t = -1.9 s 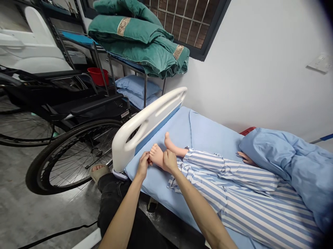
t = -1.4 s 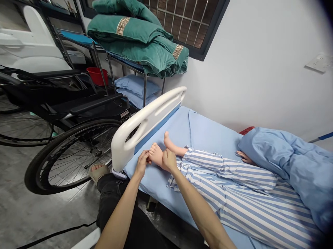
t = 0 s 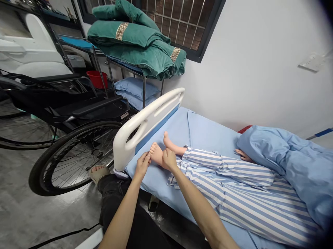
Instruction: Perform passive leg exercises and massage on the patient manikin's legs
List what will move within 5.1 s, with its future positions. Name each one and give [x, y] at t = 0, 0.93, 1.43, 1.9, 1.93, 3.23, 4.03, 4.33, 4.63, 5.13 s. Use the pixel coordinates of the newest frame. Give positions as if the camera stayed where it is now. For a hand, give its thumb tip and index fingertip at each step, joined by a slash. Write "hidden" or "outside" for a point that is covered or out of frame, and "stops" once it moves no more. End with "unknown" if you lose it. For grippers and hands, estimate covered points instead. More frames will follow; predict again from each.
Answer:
left hand: [151, 154]/[151, 157] [151, 152]/[151, 159] [150, 153]/[152, 161] [157, 156]/[155, 158] [157, 157]/[155, 157] [173, 175]/[171, 180] [170, 173]/[169, 177] [165, 172]/[161, 178] [169, 175]/[164, 181] [170, 178]/[168, 182]
right hand: [165, 151]/[166, 155] [166, 151]/[166, 156] [165, 151]/[165, 156] [176, 173]/[176, 167] [177, 173]/[176, 167] [192, 166]/[191, 166] [192, 167]/[191, 166] [194, 160]/[194, 158] [188, 151]/[192, 150] [187, 146]/[188, 150]

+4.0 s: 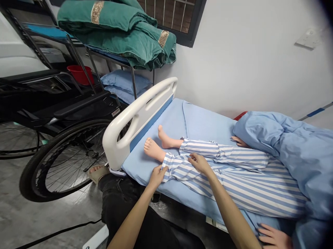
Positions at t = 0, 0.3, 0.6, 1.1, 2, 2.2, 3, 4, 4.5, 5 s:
patient manikin in striped pajamas: [229, 173] [229, 174] [227, 173] [227, 172] [226, 168] [227, 169] [227, 169] [227, 168] [225, 168] [224, 168]
left hand: [167, 166]/[167, 171] [162, 166]/[159, 173] [166, 169]/[162, 175] [168, 171]/[166, 176] [171, 170]/[170, 173] [171, 170]/[170, 173] [171, 170]/[170, 173] [180, 150]/[179, 145] [182, 145]/[181, 147] [175, 142]/[173, 142]
right hand: [189, 158]/[189, 157] [191, 151]/[190, 149] [184, 143]/[188, 142] [183, 139]/[185, 142] [188, 129]/[188, 132] [187, 129]/[188, 133] [181, 135]/[182, 137] [180, 140]/[181, 143] [190, 146]/[191, 140] [186, 138]/[185, 139]

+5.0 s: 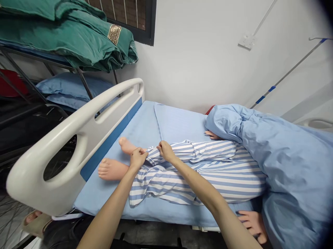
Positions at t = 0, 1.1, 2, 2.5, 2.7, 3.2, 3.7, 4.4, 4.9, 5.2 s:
right hand: [159, 146]/[159, 148] [151, 149]/[152, 147] [142, 152]/[140, 146] [136, 158]/[138, 152] [132, 161]/[135, 151] [132, 161]/[137, 151] unknown

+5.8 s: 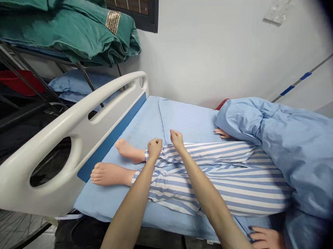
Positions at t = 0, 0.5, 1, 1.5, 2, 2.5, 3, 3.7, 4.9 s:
left hand: [161, 140]/[158, 146] [173, 132]/[170, 136] [178, 139]/[174, 143] [185, 135]/[183, 138] [186, 139]/[183, 143] [184, 141]/[180, 146] [183, 144]/[179, 148] [187, 144]/[183, 148] [152, 170]/[151, 177]
right hand: [171, 130]/[173, 139] [179, 133]/[181, 142] [184, 133]/[187, 140] [188, 134]/[190, 141] [198, 133]/[200, 140] [192, 136]/[194, 143] [202, 135]/[203, 141] [208, 134]/[208, 141] [202, 138]/[202, 142]

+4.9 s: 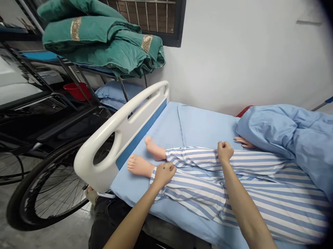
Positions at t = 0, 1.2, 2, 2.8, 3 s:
left hand: [172, 168]/[171, 173] [173, 148]/[170, 153] [175, 145]/[172, 148] [185, 144]/[183, 148] [186, 141]/[184, 146]
right hand: [222, 144]/[222, 148] [174, 138]/[176, 144] [188, 142]/[190, 147] [205, 141]/[207, 145] [209, 144]/[211, 148]

